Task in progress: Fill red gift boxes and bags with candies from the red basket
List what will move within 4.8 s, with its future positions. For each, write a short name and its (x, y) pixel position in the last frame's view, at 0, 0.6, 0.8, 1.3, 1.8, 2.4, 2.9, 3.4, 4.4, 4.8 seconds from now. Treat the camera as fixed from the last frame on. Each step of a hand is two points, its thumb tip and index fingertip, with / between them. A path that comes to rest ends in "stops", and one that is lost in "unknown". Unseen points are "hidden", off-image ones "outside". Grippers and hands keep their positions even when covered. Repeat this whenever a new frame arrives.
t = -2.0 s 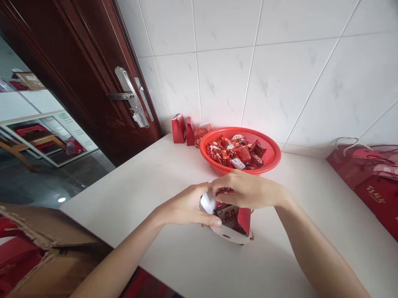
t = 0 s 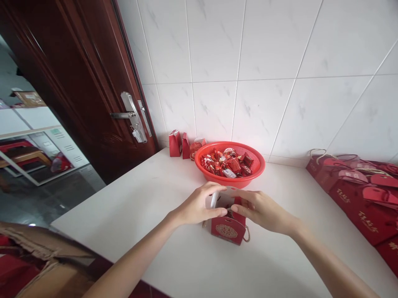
red gift box with rope handles: (228, 222) (230, 220) (231, 220) (231, 217) (232, 215) (232, 217) (232, 212) (233, 213) (231, 214) (229, 216)
left hand: (226, 213)/(228, 189) (231, 207)/(237, 193) (228, 213)/(238, 195) (234, 206)/(230, 182) (233, 201)/(231, 194) (231, 205)/(231, 201) (229, 201)/(230, 196) (216, 189)/(217, 188) (210, 199)/(225, 187) (225, 200)/(225, 178)
right hand: (231, 205)/(228, 205) (241, 205)/(242, 203) (239, 206)/(250, 203) (238, 204)/(241, 201) (237, 211)/(232, 195) (238, 209)/(239, 206) (248, 197)/(245, 189) (233, 204)/(231, 198) (228, 191)/(225, 190) (219, 198)/(221, 188)

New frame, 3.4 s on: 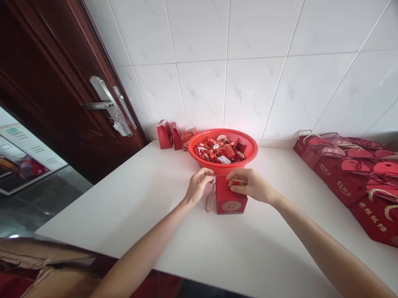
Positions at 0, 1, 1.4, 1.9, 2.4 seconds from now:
left hand: (212, 176)/(213, 175) (208, 186)/(222, 173) (223, 185)/(222, 164) (223, 186)/(223, 170) (227, 187)/(227, 183)
right hand: (230, 189)/(228, 183) (225, 177)/(222, 176) (218, 184)/(218, 175) (228, 169)/(224, 160) (230, 177)/(224, 171)

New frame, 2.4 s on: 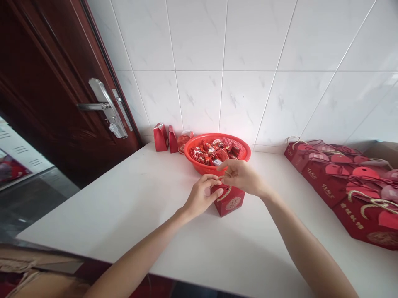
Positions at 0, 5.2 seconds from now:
red floral gift bag with Chinese characters: (173, 140) (213, 150)
right hand: (224, 178)/(219, 173) (225, 151)/(224, 148)

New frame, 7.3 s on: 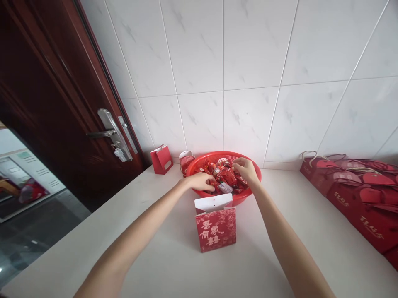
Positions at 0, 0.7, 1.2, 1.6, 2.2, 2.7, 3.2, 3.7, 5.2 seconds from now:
bunch of assorted wrapped candies: hidden (236, 169) (236, 168) (235, 164) (234, 162) (234, 163) (241, 160) (242, 161) (243, 163)
left hand: (214, 189)/(216, 184) (226, 196)/(230, 189) (235, 172)/(238, 165) (232, 161)/(234, 160) (230, 158)/(230, 156) (230, 159)/(230, 156) (225, 183)/(226, 183) (231, 196)/(227, 192) (228, 194)/(229, 192)
right hand: (233, 165)/(232, 163) (234, 166)/(234, 164) (236, 164)/(236, 163) (232, 159)/(236, 164) (233, 159)/(235, 162) (231, 162)/(232, 161) (240, 160)/(246, 161) stops

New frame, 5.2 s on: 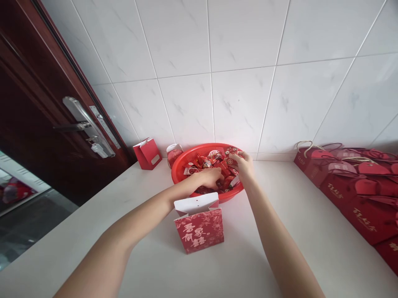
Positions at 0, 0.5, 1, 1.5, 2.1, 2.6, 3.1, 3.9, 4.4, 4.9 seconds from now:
left hand: (218, 190)/(219, 187) (218, 162)/(220, 161) (220, 158)/(220, 158) (219, 155)/(219, 151) (219, 155)/(221, 154) (208, 178)/(214, 177) (211, 180)/(212, 179) (211, 164)/(217, 166) unknown
right hand: (230, 155)/(234, 154) (231, 155)/(235, 153) (226, 153)/(228, 154) (224, 159)/(228, 154) (222, 158)/(227, 155) (226, 149)/(231, 151) (225, 150)/(231, 152) (224, 153)/(230, 152) stops

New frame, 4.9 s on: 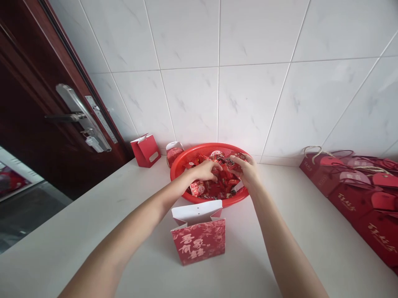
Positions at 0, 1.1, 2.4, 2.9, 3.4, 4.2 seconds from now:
left hand: (215, 179)/(223, 172) (215, 183)/(220, 183) (218, 166)/(224, 165) (218, 161)/(223, 163) (195, 194)/(196, 184) (208, 193)/(210, 187)
right hand: (228, 155)/(234, 154) (228, 154)/(233, 154) (231, 153)/(236, 153) (221, 161)/(227, 159) (219, 162)/(221, 165) (230, 153)/(232, 156)

